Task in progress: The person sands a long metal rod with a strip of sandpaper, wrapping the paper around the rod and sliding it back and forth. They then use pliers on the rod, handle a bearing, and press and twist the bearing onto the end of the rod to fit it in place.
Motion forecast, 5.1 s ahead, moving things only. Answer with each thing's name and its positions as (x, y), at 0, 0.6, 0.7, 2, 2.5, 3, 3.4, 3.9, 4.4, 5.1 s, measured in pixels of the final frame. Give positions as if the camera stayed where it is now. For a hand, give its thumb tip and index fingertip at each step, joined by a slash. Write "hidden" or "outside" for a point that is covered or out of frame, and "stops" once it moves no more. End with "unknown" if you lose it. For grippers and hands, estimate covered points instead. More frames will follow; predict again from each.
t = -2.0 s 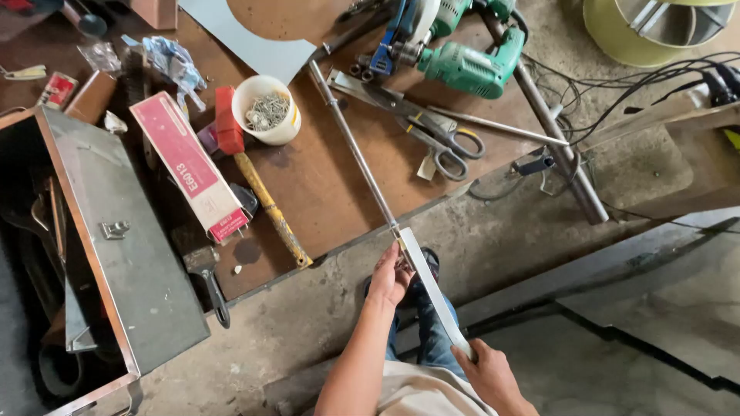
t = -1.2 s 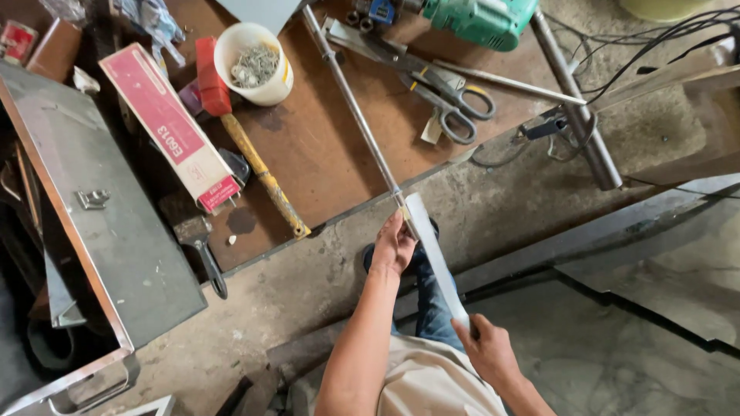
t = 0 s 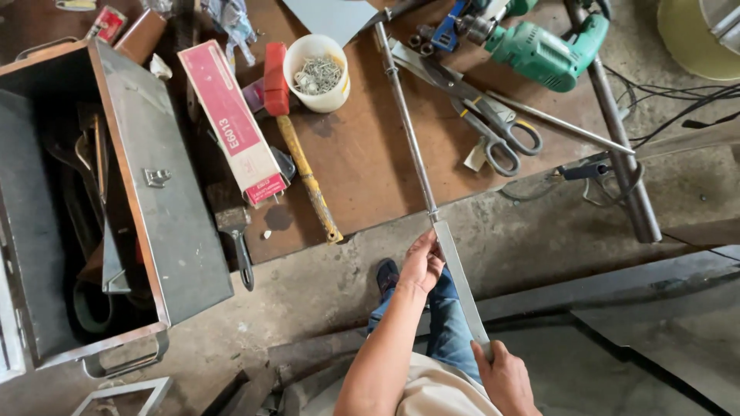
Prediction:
long flat metal file: (460, 285) (466, 281) (462, 284) (499, 79) (523, 86) stops
green electric drill: (541, 55) (541, 55) (541, 55) (541, 55) (539, 54) (573, 47) (545, 71) stops
steel ball bearing: hidden hidden hidden hidden hidden (520, 34) hidden hidden hidden (506, 47)
right hand: (475, 345)/(492, 358) (477, 348)/(491, 359) (477, 347)/(491, 359) (555, 121)/(556, 115) (539, 68)/(549, 19) (584, 59)/(574, 16) (555, 84)/(547, 40) (548, 86)/(548, 40) (547, 75)/(545, 33) (522, 87)/(528, 43)

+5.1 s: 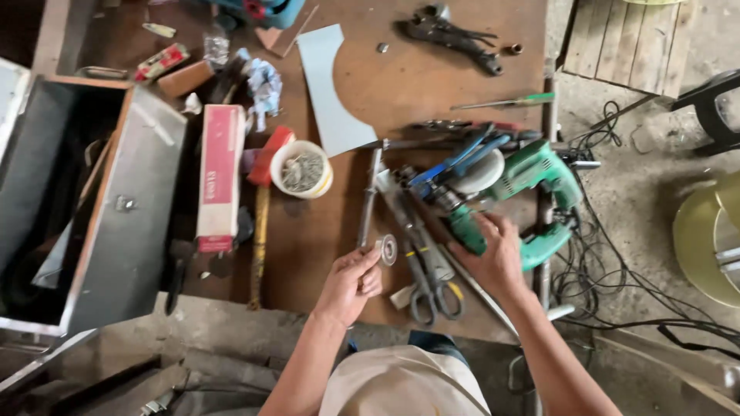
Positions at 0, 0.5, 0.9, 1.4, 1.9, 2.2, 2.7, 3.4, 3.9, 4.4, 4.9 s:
short yellow sandpaper piece: hidden (328, 302) (343, 291) (392, 327) (392, 338) (396, 336) (398, 348) (404, 342) (408, 338) (401, 331) (396, 330)
green electric drill: (491, 237) (507, 230) stops
steel ball bearing: (387, 250) (360, 291) (370, 330) (400, 340) (406, 349) (409, 349) (408, 357) (405, 354) (409, 349) (404, 343) (399, 341)
left hand: (376, 249)/(376, 255) (330, 277)/(348, 285) (337, 283)/(356, 267) (384, 331)/(390, 302) (391, 347)/(393, 326) (393, 347)/(395, 327) (393, 353)/(396, 345) (393, 355)/(399, 348) (405, 365)/(404, 324) (403, 356)/(402, 327) (396, 340)/(397, 324)
right hand: (451, 249)/(470, 215) (375, 296)/(378, 277) (395, 328)/(388, 295) (425, 327)/(402, 303) (425, 343)/(408, 308) (425, 348)/(412, 309) (426, 333)/(407, 320) (422, 323)/(407, 328) (426, 310)/(396, 332) (420, 306)/(389, 313) (416, 309)/(386, 315)

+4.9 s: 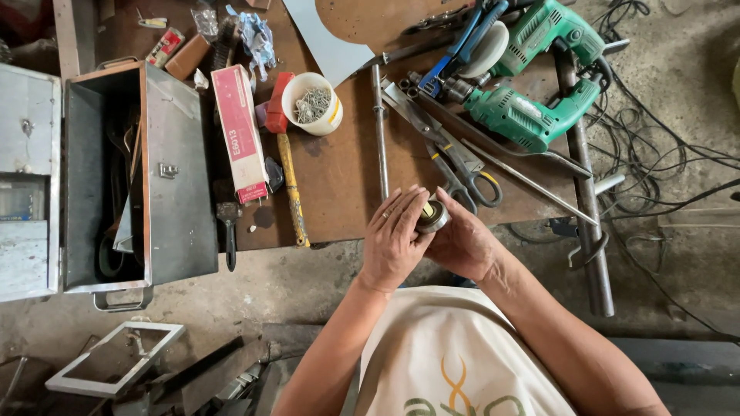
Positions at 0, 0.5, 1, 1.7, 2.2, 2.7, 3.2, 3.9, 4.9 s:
short yellow sandpaper piece: (428, 210) (429, 211) (427, 214) hidden hidden (328, 182) (327, 200) (365, 213) hidden
steel ball bearing: (431, 215) (432, 215) (431, 218) (415, 210) (398, 203) (366, 194) (339, 187) stops
small purple and blue bearing box: hidden hidden hidden hidden hidden hidden (258, 113) hidden (278, 123)
left hand: (429, 221)/(424, 190) (428, 229)/(426, 191) (428, 230)/(425, 197) (399, 202)/(414, 205) (377, 198)/(391, 198) (294, 196)/(291, 197) (266, 163)/(225, 142) (277, 131)/(281, 115) (272, 142)/(270, 128)
right hand: (444, 191)/(416, 205) (446, 191)/(420, 205) (444, 193)/(420, 208) (436, 193)/(414, 218) (409, 207)/(406, 211) (339, 194)/(336, 185) (325, 201)/(325, 193) (364, 211)/(366, 204) (414, 107)/(409, 93)

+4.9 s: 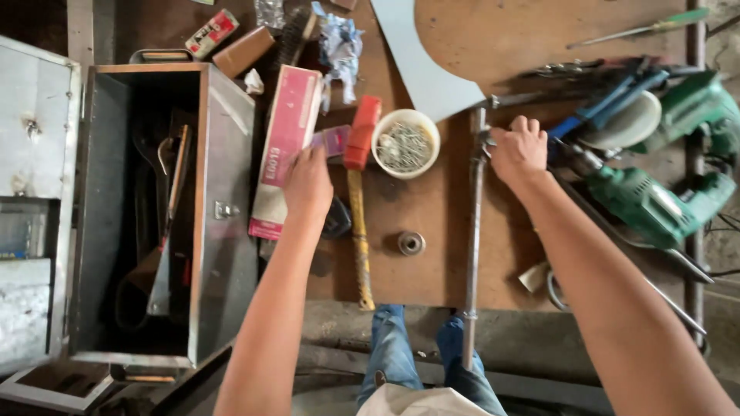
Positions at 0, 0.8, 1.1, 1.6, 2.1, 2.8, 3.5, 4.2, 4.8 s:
long yellow-backed sandpaper strip: hidden (506, 143) (494, 346) (510, 291) (554, 320) (531, 339) (539, 353) (592, 332) (587, 335)
small purple and blue bearing box: (332, 141) (345, 139) (367, 172) (419, 252) (478, 300) (496, 323) (513, 315) (538, 332) (530, 347)
left hand: (322, 165)/(322, 147) (328, 150)/(331, 124) (336, 145)/(338, 128) (423, 259)/(422, 235) (461, 288)/(491, 286) (496, 299)/(498, 305) (516, 313)/(504, 297) (552, 347)/(544, 317) (553, 347)/(554, 331)
right hand: (497, 149)/(493, 131) (539, 96)/(544, 95) (485, 249)/(485, 254) (494, 289)/(481, 286) (571, 327)/(538, 289) (534, 350)/(529, 337) (547, 323)/(539, 314) (581, 334)/(577, 324) (568, 338)/(566, 326)

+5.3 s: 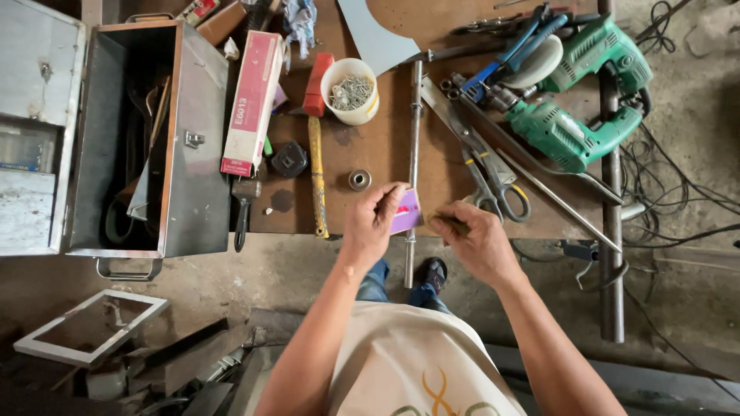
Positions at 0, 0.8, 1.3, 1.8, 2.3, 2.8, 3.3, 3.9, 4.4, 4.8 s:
long yellow-backed sandpaper strip: (449, 222) (411, 200) (400, 202) (383, 197) (403, 169) (402, 195) (444, 197) hidden hidden hidden
steel ball bearing: hidden hidden hidden hidden (373, 163) (377, 161) (385, 202) (417, 214) (400, 203) (387, 195)
small purple and blue bearing box: (404, 211) (378, 200) (369, 200) (363, 196) (351, 169) (294, 80) stops
clear plastic wrapper: hidden hidden hidden hidden (375, 161) (381, 160) (394, 196) (417, 194) (411, 198) (394, 180)
left hand: (401, 192)/(406, 187) (355, 177)/(370, 187) (365, 180)/(369, 180) (354, 172)/(353, 182) (324, 143)/(328, 156) (341, 124)/(354, 139) (385, 175)/(404, 186) (402, 190)/(424, 187) (401, 196)/(417, 196) (376, 172)/(403, 175)
right hand: (435, 223)/(436, 218) (388, 206)/(386, 205) (383, 212)/(393, 192) (378, 207)/(378, 188) (388, 167)/(390, 166) (399, 164)/(397, 165) (434, 195)/(445, 194) (426, 212)/(435, 208) (415, 224)/(417, 215) (419, 240)/(431, 233)

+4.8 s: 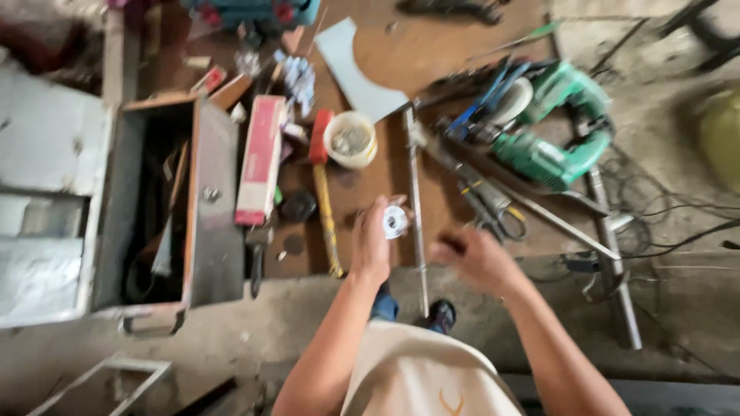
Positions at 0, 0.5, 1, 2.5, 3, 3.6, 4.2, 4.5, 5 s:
long yellow-backed sandpaper strip: hidden (430, 237) (434, 239) (454, 297) (488, 311) (480, 277) (452, 308) (448, 320) (417, 319)
steel ball bearing: (394, 221) (418, 233) (410, 240) (449, 245) (469, 262) (407, 247) (394, 240) stops
clear plastic wrapper: (399, 207) (417, 223) (411, 227) hidden hidden hidden hidden hidden hidden
left hand: (382, 201)/(406, 202) (405, 216)/(421, 219) (392, 213)/(412, 230) (305, 142)/(302, 146) (410, 257)/(405, 255) (416, 247)/(407, 238) (437, 300)/(441, 305) (418, 296)/(432, 303) (416, 308)/(419, 310)
right hand: (429, 257)/(438, 251) (416, 242)/(426, 236) (427, 238)/(425, 241) (467, 237)/(458, 249) (480, 255)/(474, 261) (467, 275)/(463, 278) (444, 320)/(442, 297) (444, 316)/(438, 316) (432, 321)/(430, 317)

